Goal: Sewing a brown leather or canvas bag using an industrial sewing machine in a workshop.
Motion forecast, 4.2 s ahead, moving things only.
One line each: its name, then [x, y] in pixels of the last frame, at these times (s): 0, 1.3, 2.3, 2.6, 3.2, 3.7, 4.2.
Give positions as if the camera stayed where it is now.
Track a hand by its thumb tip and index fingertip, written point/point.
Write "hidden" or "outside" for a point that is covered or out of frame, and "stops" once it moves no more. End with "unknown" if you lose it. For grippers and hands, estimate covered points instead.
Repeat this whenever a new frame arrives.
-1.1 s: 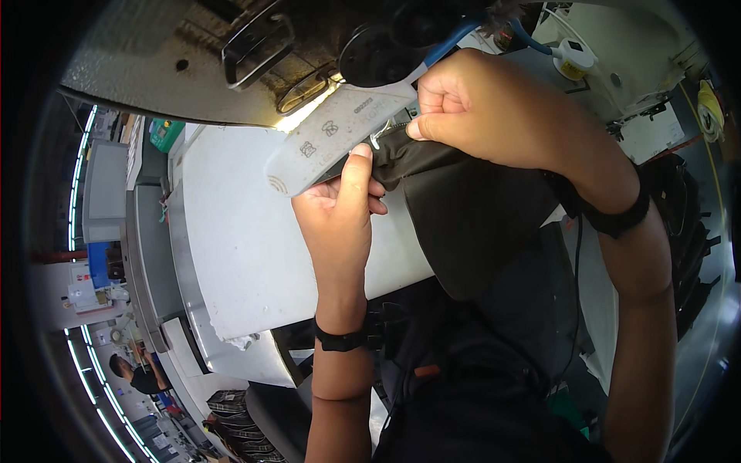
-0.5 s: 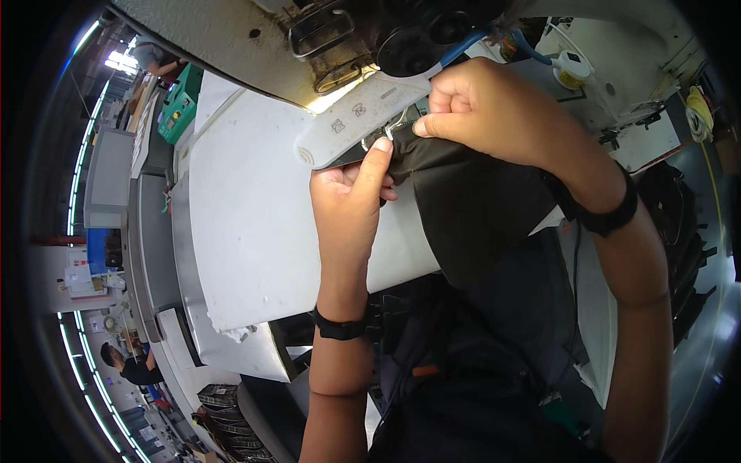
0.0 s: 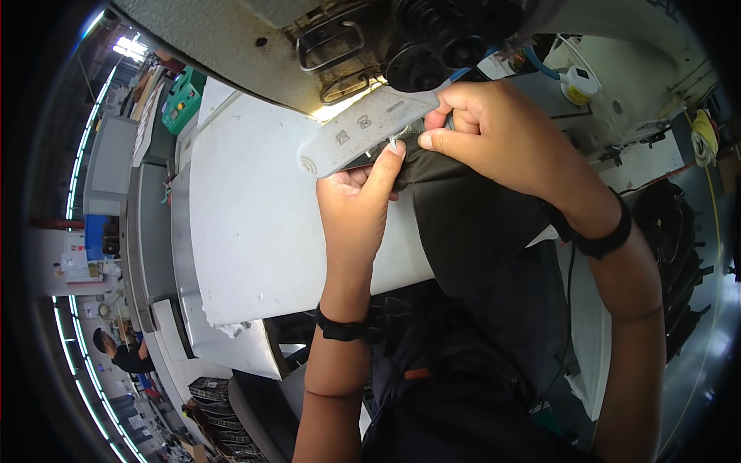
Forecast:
dark brown fabric bag with zipper and strap tab: [469, 208] [463, 202] [445, 201] [437, 206] [461, 203] [470, 194] [460, 186]
left hand: [400, 145]/[373, 132] [381, 145]/[368, 124] [366, 143]/[354, 125] [357, 143]/[345, 127] [380, 148]/[368, 129] [385, 139]/[374, 123] [383, 132]/[378, 128]
right hand: [432, 139]/[445, 134] [424, 134]/[432, 129] [418, 122]/[425, 123] [427, 128]/[431, 127] [419, 129]/[432, 129] [427, 131]/[441, 130] [415, 115]/[432, 113]

